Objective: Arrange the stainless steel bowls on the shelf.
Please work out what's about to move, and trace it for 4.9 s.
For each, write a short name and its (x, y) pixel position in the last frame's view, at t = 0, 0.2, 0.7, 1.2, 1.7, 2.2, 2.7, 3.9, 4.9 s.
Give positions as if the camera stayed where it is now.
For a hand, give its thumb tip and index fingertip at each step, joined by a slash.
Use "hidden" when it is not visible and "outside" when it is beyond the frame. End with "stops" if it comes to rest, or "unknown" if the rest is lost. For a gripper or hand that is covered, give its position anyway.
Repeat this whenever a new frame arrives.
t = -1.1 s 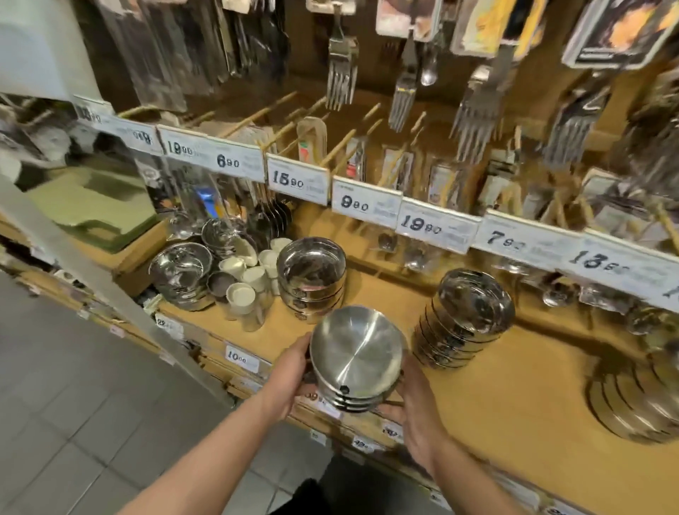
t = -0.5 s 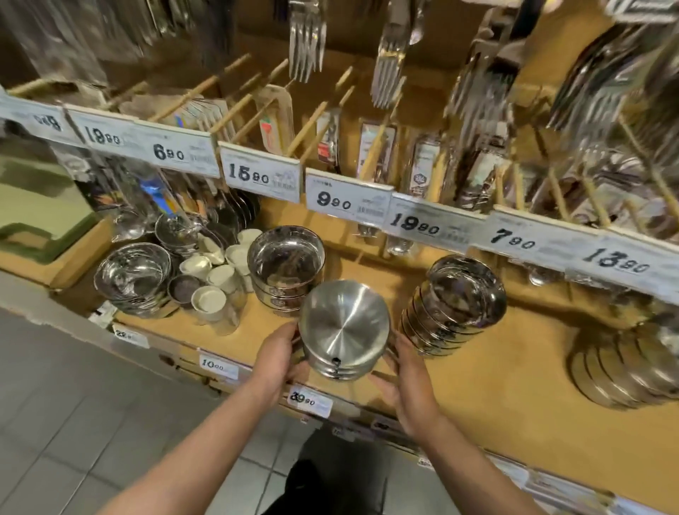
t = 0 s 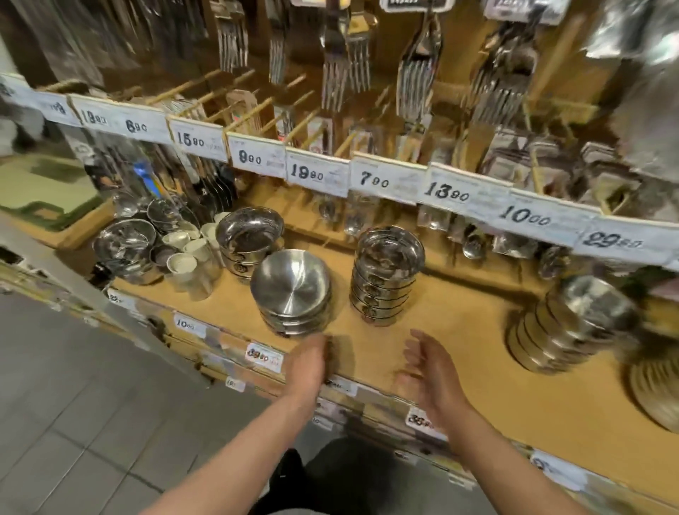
stack of wide brushed steel bowls: (292, 291) (292, 291) (292, 291) (292, 291) (292, 291) (292, 291) (292, 291) (319, 278) (338, 263)
tall stack of polished steel bowls: (385, 273) (385, 273) (383, 272) (435, 279) (472, 287) (459, 283) (456, 288) stops
left hand: (326, 335)/(341, 340) (348, 310)/(354, 295) (361, 292)/(358, 270) (406, 304)/(402, 282) (449, 308)/(452, 286) (430, 309)/(426, 285) (424, 312)/(422, 286) (287, 277)/(302, 275) (292, 271)/(302, 269)
right hand: (420, 337)/(408, 330) (424, 326)/(415, 316) (403, 290)/(403, 279) (455, 301)/(443, 289) (492, 311)/(479, 299) (480, 306)/(466, 293) (483, 320)/(475, 313) (351, 285)/(340, 280) (363, 291)/(352, 282)

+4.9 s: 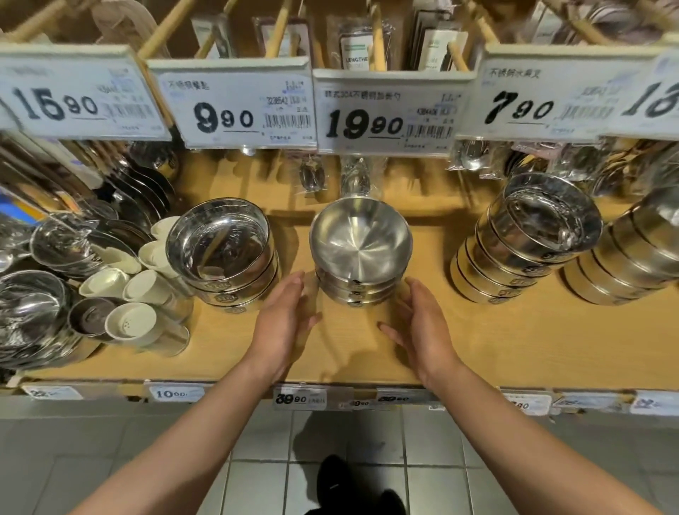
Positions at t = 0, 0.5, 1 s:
short stack of polished steel bowls: (224, 254) (224, 254) (229, 229)
left hand: (302, 279)/(314, 272) (214, 308)/(210, 291) (223, 284)/(217, 255)
right hand: (408, 278)/(392, 271) (298, 311)/(300, 288) (265, 264)/(261, 240)

